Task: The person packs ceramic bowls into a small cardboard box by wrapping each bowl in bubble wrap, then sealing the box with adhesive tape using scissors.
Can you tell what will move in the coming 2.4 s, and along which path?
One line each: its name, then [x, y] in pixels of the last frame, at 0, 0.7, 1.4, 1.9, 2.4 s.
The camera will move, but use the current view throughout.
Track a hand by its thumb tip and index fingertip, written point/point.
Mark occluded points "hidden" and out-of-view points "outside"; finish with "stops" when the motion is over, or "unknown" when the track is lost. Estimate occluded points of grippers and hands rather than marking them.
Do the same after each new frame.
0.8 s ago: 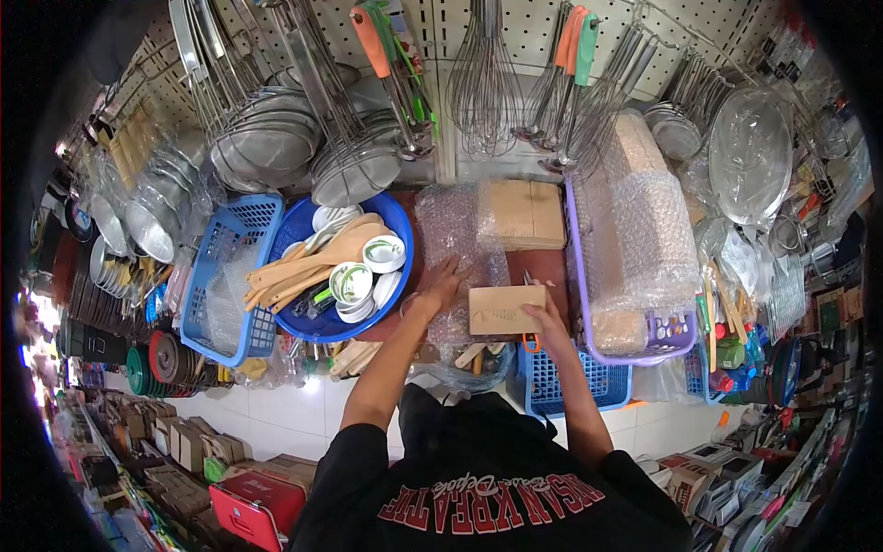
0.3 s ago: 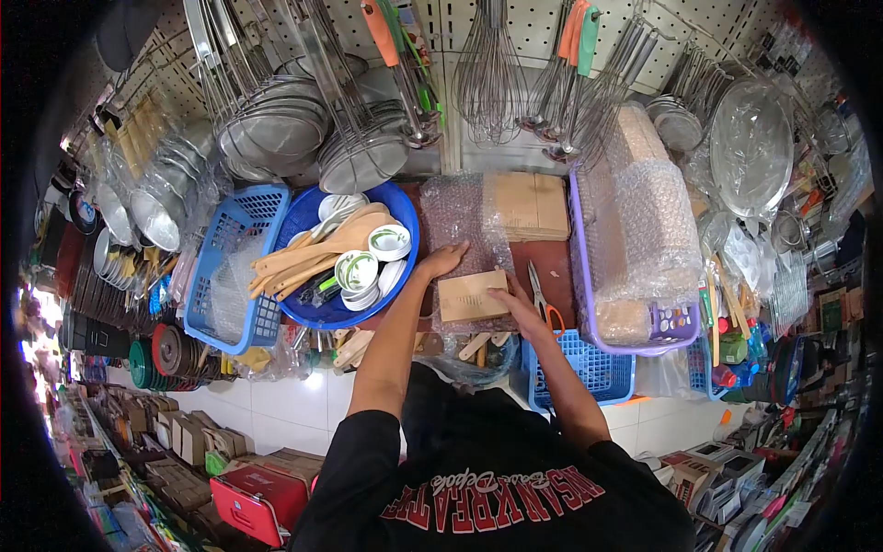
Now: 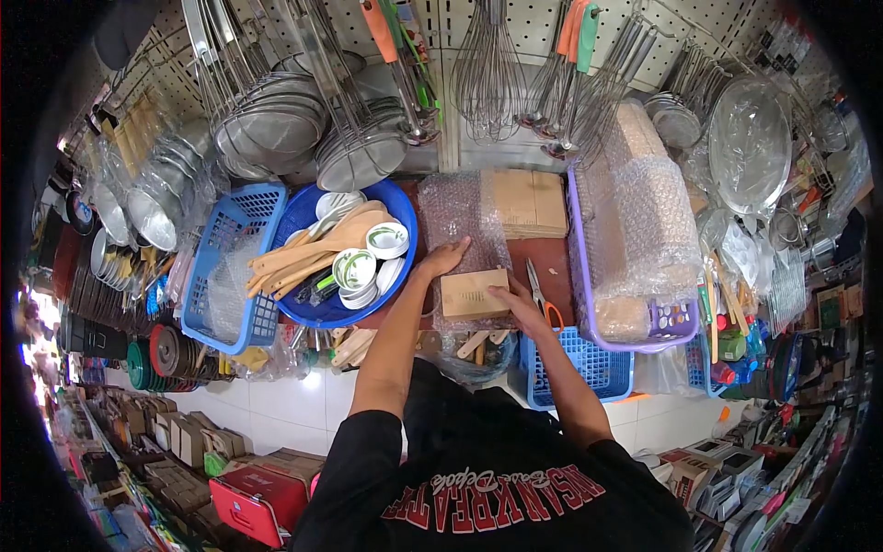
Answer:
left hand: [470, 237]/[458, 248] [474, 248]/[467, 249] [492, 282]/[484, 274] [463, 337]/[470, 301] [456, 326]/[469, 301]
right hand: [492, 289]/[496, 274] [488, 293]/[498, 278] [492, 297]/[505, 275] [490, 323]/[494, 294] [498, 322]/[491, 295]

